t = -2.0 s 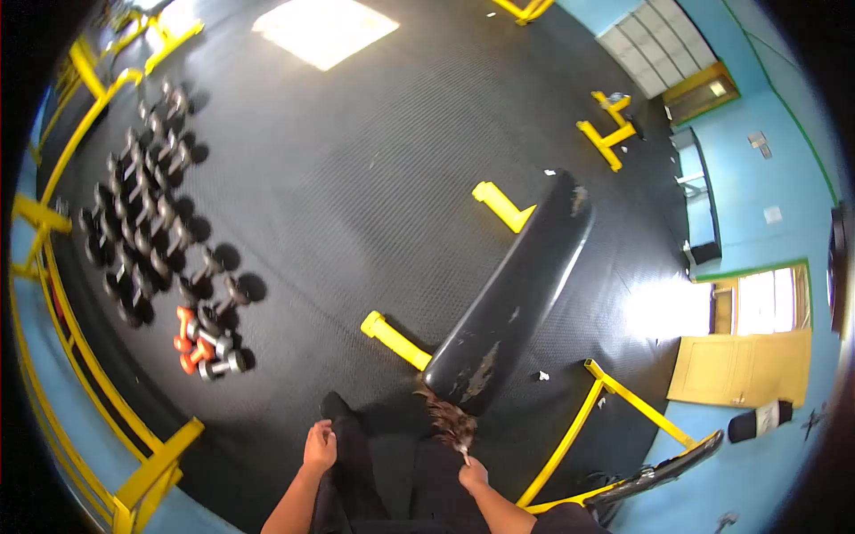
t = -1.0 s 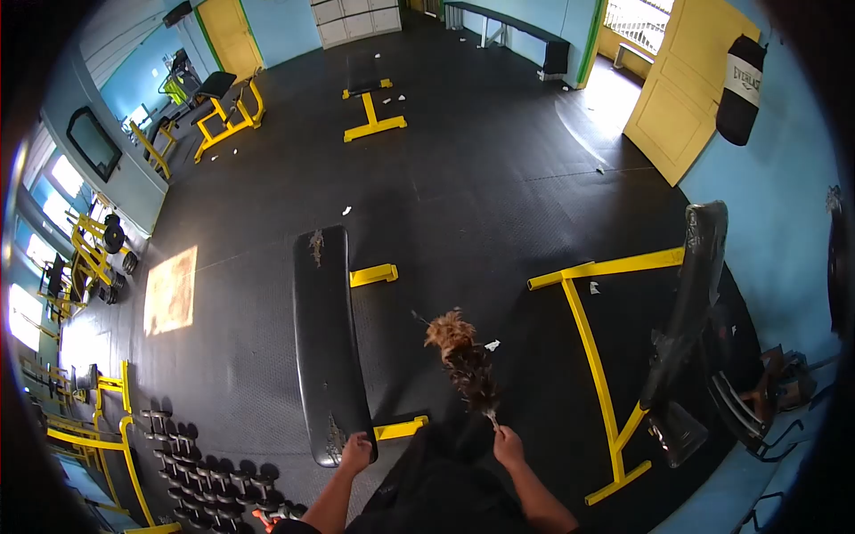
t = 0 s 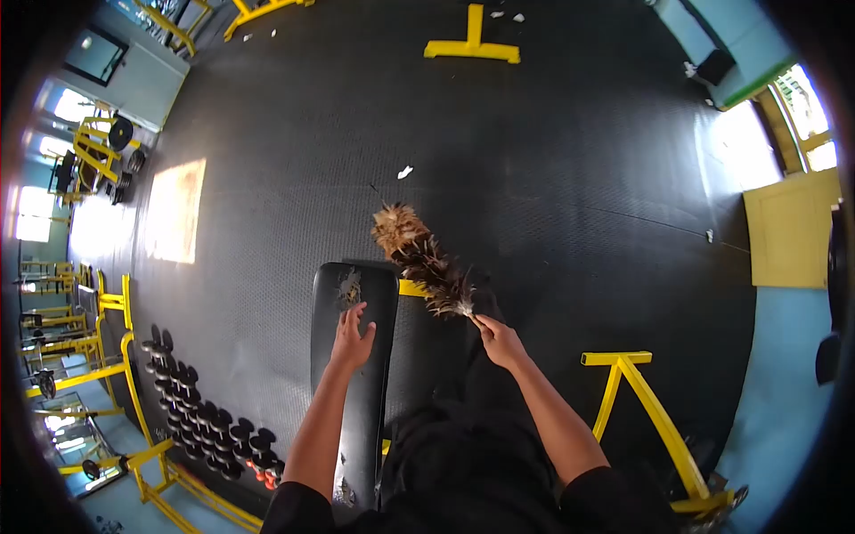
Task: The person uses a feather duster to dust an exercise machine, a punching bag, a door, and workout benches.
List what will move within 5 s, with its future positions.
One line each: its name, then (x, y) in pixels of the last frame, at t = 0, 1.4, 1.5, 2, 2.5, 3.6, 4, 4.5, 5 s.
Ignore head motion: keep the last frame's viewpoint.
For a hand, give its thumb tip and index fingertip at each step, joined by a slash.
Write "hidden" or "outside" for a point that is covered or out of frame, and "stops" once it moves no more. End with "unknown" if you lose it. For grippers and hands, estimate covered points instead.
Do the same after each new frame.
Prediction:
brown feather duster: (423, 264) (388, 240) (391, 241) (440, 240) (371, 229) (328, 278) (307, 294) (291, 294) (344, 269)
left hand: (371, 327)/(361, 305) (379, 271)/(323, 270) (379, 272)/(323, 270) (380, 271)/(323, 272) (380, 267)/(325, 274) (325, 299)/(310, 342) (327, 292)/(319, 344) stops
right hand: (482, 325)/(479, 315) (414, 211)/(412, 217) (415, 213)/(414, 217) (458, 219)/(459, 221) (400, 226)/(403, 229) (326, 220)/(333, 222) (293, 272)/(299, 268) (274, 265)/(277, 260) (353, 234)/(356, 235)

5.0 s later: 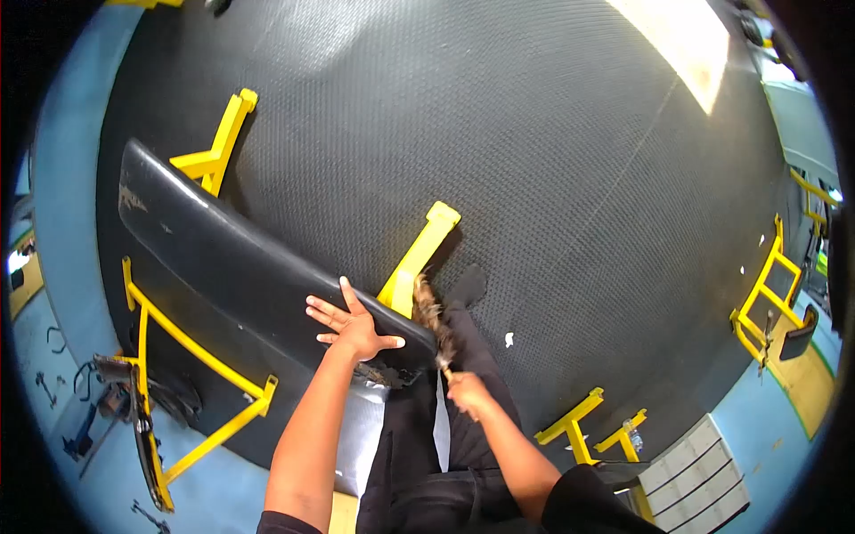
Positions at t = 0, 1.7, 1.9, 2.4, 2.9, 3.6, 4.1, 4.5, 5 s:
brown feather duster: (433, 320) (631, 436) (649, 452) (640, 466) (646, 469) (572, 489) (634, 466) (586, 477) (617, 464)
left hand: (402, 343)/(335, 284) (631, 374)/(617, 368) (668, 381)/(657, 375) (725, 359)/(720, 352) (716, 412)/(715, 408) (654, 465)/(651, 463) (640, 474)/(640, 466) (640, 473)/(640, 468) (647, 470)/(645, 460)
right hand: (456, 384)/(453, 386) (587, 463)/(583, 460) (601, 480)/(601, 475) (620, 480)/(615, 478) (638, 473)/(633, 469) (613, 470)/(613, 464) (651, 458)/(651, 454) (626, 461)/(626, 457) (647, 457)/(648, 452)

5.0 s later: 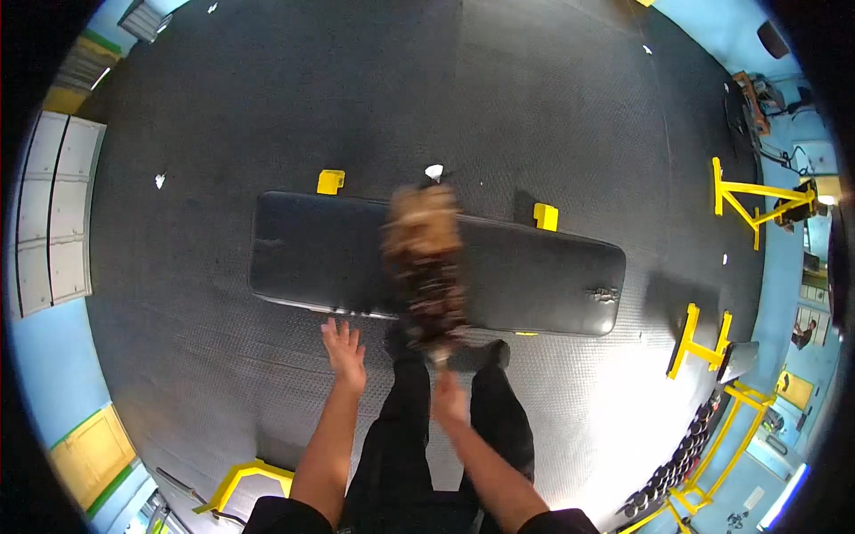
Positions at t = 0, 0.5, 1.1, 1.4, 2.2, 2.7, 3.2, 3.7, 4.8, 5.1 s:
brown feather duster: (429, 274) (481, 233) (342, 193) (260, 357) (315, 189) (238, 307) (558, 347) (627, 252) (385, 363) (506, 394)
left hand: (322, 328)/(331, 320) (288, 365)/(295, 358) (274, 365)/(282, 355) (274, 362)/(283, 362) (272, 305)/(273, 303) (267, 346)/(272, 340) (343, 322)/(332, 304) (449, 326)/(432, 300) (394, 417)/(369, 394) (397, 458)/(375, 433)
right hand: (439, 379)/(438, 381) (460, 332)/(464, 331) (384, 303)/(383, 282) (352, 376)/(337, 359) (365, 182)/(373, 183) (295, 317)/(297, 309) (592, 395)/(591, 386) (619, 325)/(615, 316) (438, 434)/(436, 421) (487, 464)/(488, 461)

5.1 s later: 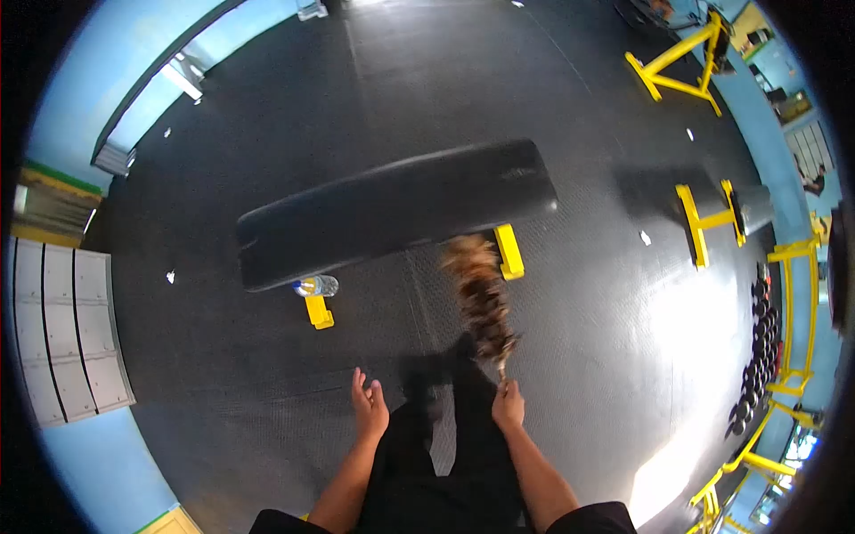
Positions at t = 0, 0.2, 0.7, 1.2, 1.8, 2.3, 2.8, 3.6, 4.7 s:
brown feather duster: (482, 302) (553, 319) (568, 267) (540, 217) (510, 218) (501, 263) (503, 241) (540, 281) (546, 175)
left hand: (376, 380)/(357, 368) (417, 368)/(394, 347) (533, 251)/(549, 221) (526, 217)/(548, 202) (527, 220)/(548, 202) (526, 218)/(547, 202) (527, 219)/(546, 202) (535, 218)/(545, 199) (532, 173)/(528, 168)
right hand: (500, 386)/(504, 385) (535, 391)/(536, 392) (560, 337)/(558, 331) (540, 271)/(537, 265) (463, 260)/(459, 255) (460, 301)/(457, 299) (502, 291)/(503, 285) (567, 329)/(566, 324) (585, 190)/(581, 196)

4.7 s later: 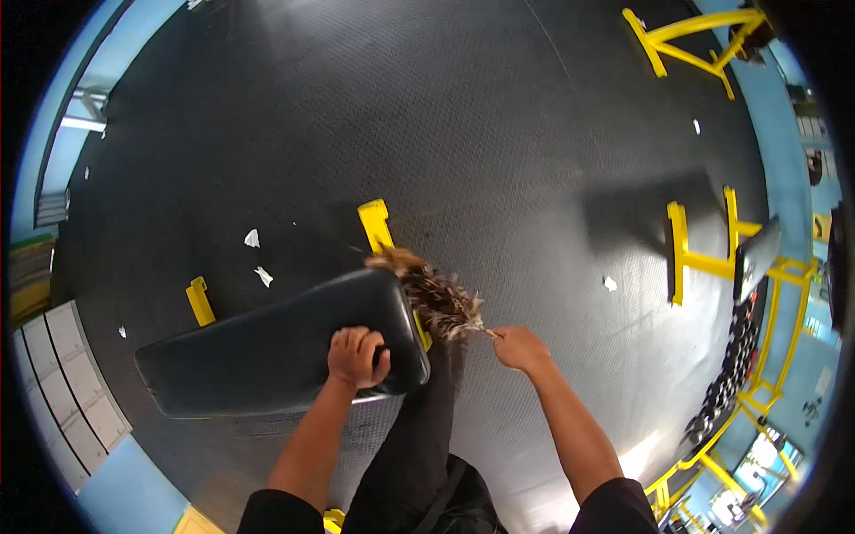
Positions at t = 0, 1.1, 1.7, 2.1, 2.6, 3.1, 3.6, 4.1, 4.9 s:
brown feather duster: (434, 296) (357, 274) (280, 232) (186, 222) (190, 277) (169, 331) (175, 328) (159, 300) (157, 345)
clear plastic water bottle: (236, 361) (236, 361) (236, 361) (236, 361) (236, 361) (236, 361) (261, 381) (296, 378) (296, 378)
left hand: (385, 347)/(378, 339) (320, 284)/(272, 293) (315, 280)/(276, 289) (314, 278)/(277, 290) (290, 275)/(276, 290) (143, 358)/(140, 363) (138, 352)/(136, 361) (136, 350)/(135, 362) (141, 348)/(139, 355)
right hand: (492, 334)/(489, 329) (386, 228)/(395, 233) (329, 167)/(337, 172) (245, 144)/(243, 141) (193, 203)/(201, 202) (175, 298)/(184, 301) (174, 281)/(181, 285) (154, 271)/(159, 271) (137, 299)/(143, 295)

